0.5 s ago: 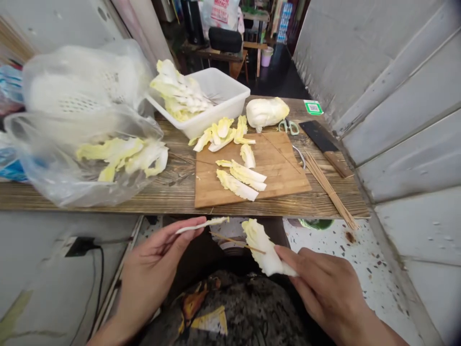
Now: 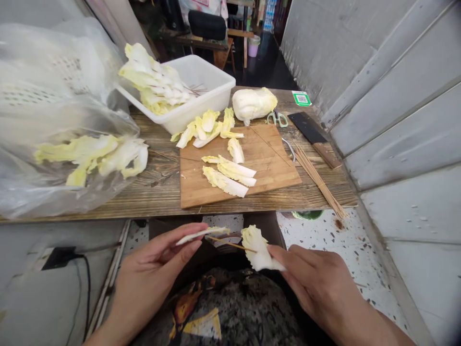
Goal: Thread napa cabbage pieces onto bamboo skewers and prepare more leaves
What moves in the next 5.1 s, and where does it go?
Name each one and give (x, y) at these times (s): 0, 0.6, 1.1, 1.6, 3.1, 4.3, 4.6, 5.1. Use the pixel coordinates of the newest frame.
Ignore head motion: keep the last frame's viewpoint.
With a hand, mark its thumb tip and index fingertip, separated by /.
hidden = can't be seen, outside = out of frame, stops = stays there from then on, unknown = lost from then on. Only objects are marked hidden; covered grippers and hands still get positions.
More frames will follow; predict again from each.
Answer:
bamboo skewer with cabbage pieces: (259, 250) (259, 262) (263, 257) (263, 256) (269, 253) (265, 269) (256, 269) (244, 269)
long napa cabbage leaf: (202, 234) (199, 236) (206, 239) (208, 242) (224, 235) hidden hidden (226, 252)
left hand: (205, 239)/(202, 227) (193, 248)/(202, 234) (203, 245)/(209, 233) (201, 245)/(212, 239) (208, 260)/(218, 236) unknown
right hand: (284, 264)/(268, 252) (289, 278)/(269, 259) (292, 273)/(274, 255) (291, 273)/(273, 257) (297, 273)/(276, 255) (294, 289)/(272, 269) (284, 287)/(264, 270) (265, 284)/(250, 273)

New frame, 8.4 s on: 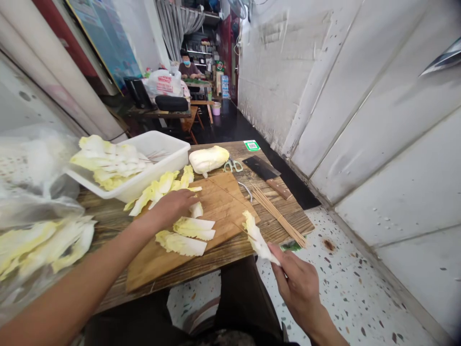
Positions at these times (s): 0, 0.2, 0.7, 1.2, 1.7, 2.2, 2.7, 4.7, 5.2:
bamboo skewer with cabbage pieces: (259, 240) (258, 236) (255, 236) (231, 263) (211, 291) (211, 299) (220, 308) (227, 325) (227, 329)
long napa cabbage leaf: hidden hidden hidden hidden hidden (201, 289) (210, 298) (216, 316) (217, 319)
small narrow cabbage piece: (193, 189) (190, 189) (198, 183) (163, 268) (141, 294) (137, 306) (142, 319) hidden hidden
left hand: (187, 206)/(201, 203) (181, 187)/(190, 184) (201, 183)/(198, 181) (167, 269)/(173, 261) (139, 303)/(150, 286) (132, 317)/(149, 286) (142, 337)/(155, 302) unknown
right hand: (279, 260)/(269, 245) (277, 257)/(268, 244) (274, 254)/(266, 242) (255, 279)/(243, 265) (240, 311)/(225, 293) (238, 316)/(224, 297) (252, 331)/(232, 307) (257, 344)/(239, 321) outside/(241, 326)

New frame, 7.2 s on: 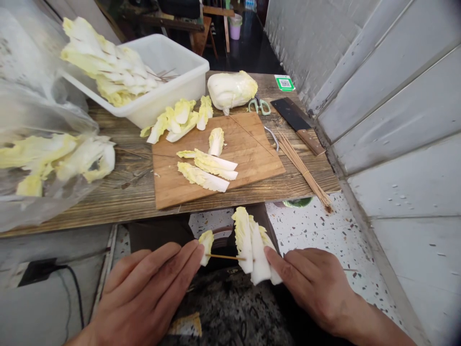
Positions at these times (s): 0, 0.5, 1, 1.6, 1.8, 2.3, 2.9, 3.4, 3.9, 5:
bamboo skewer with cabbage pieces: (254, 249) (251, 251) (247, 251) (248, 255) (242, 262) (233, 253) (230, 227) (208, 247) (223, 223) (260, 169)
long napa cabbage leaf: (243, 240) (241, 242) (236, 242) (237, 247) (231, 253) (224, 245) hidden hidden hidden hidden
small narrow cabbage piece: (206, 247) (206, 250) (203, 250) (205, 255) (211, 263) (211, 251) hidden hidden hidden hidden
left hand: (183, 273)/(209, 250) (177, 276)/(209, 255) (175, 268)/(198, 248) (171, 286)/(207, 259) (177, 289)/(211, 262) (178, 284)/(213, 253) (219, 229)/(219, 211) (199, 232)/(216, 220) (188, 227)/(193, 186) (247, 165)/(247, 167)
right hand: (284, 271)/(267, 251) (281, 271)/(263, 251) (277, 270)/(260, 252) (279, 275)/(261, 256) (275, 277)/(257, 260) (260, 270)/(243, 252) (257, 232)/(251, 234) (252, 241)/(246, 235) (253, 236)/(237, 221) (265, 193)/(260, 176)

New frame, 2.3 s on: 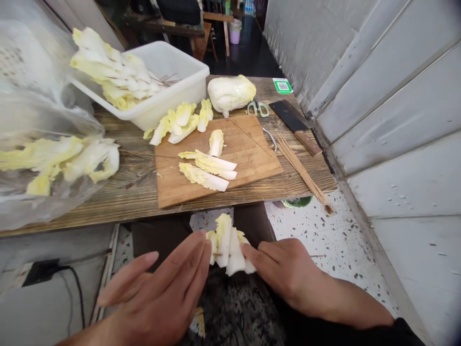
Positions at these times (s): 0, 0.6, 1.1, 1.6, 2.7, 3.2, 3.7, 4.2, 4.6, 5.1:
bamboo skewer with cabbage pieces: (232, 248) (230, 223) (208, 241) (222, 219) (259, 169) (261, 171) (295, 168) (285, 174) (285, 175) (268, 183)
broad short cabbage leaf: (184, 114) (184, 114) (184, 114) (184, 114) (184, 114) (184, 114) (184, 114) (185, 116) (186, 118) (172, 128)
left hand: (180, 277)/(213, 248) (219, 225)/(219, 208) (200, 226)/(216, 216) (190, 220)/(195, 184) (246, 166)/(246, 168) (251, 163)/(249, 165) (201, 135)/(202, 134) (207, 124)/(206, 118) (198, 123)/(194, 117) (163, 140)/(163, 128)
right hand: (257, 263)/(242, 247) (254, 228)/(250, 231) (250, 235)/(245, 231) (251, 231)/(236, 218) (264, 193)/(259, 176) (267, 193)/(260, 175) (301, 196)/(309, 175) (299, 199)/(309, 175) (298, 200)/(305, 175) (285, 209)/(284, 187)

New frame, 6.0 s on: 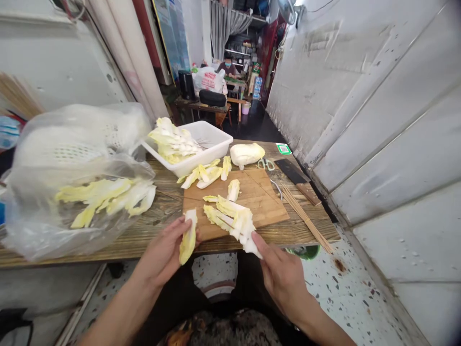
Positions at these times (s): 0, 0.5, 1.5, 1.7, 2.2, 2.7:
bamboo skewer with cabbage pieces: (245, 232) (247, 254) (264, 279) (264, 279) (267, 281) (269, 282)
broad short cabbage leaf: (188, 236) (205, 249) (215, 258) (217, 258) (221, 265) (223, 268)
left hand: (196, 223)/(193, 221) (211, 237)/(206, 230) (198, 268)/(221, 254) (202, 274)/(224, 262) (205, 280)/(227, 270) (208, 281)/(233, 272)
right hand: (267, 255)/(253, 234) (268, 272)/(254, 252) (292, 298)/(273, 273) (292, 297)/(273, 273) (296, 299)/(277, 277) (299, 298)/(278, 276)

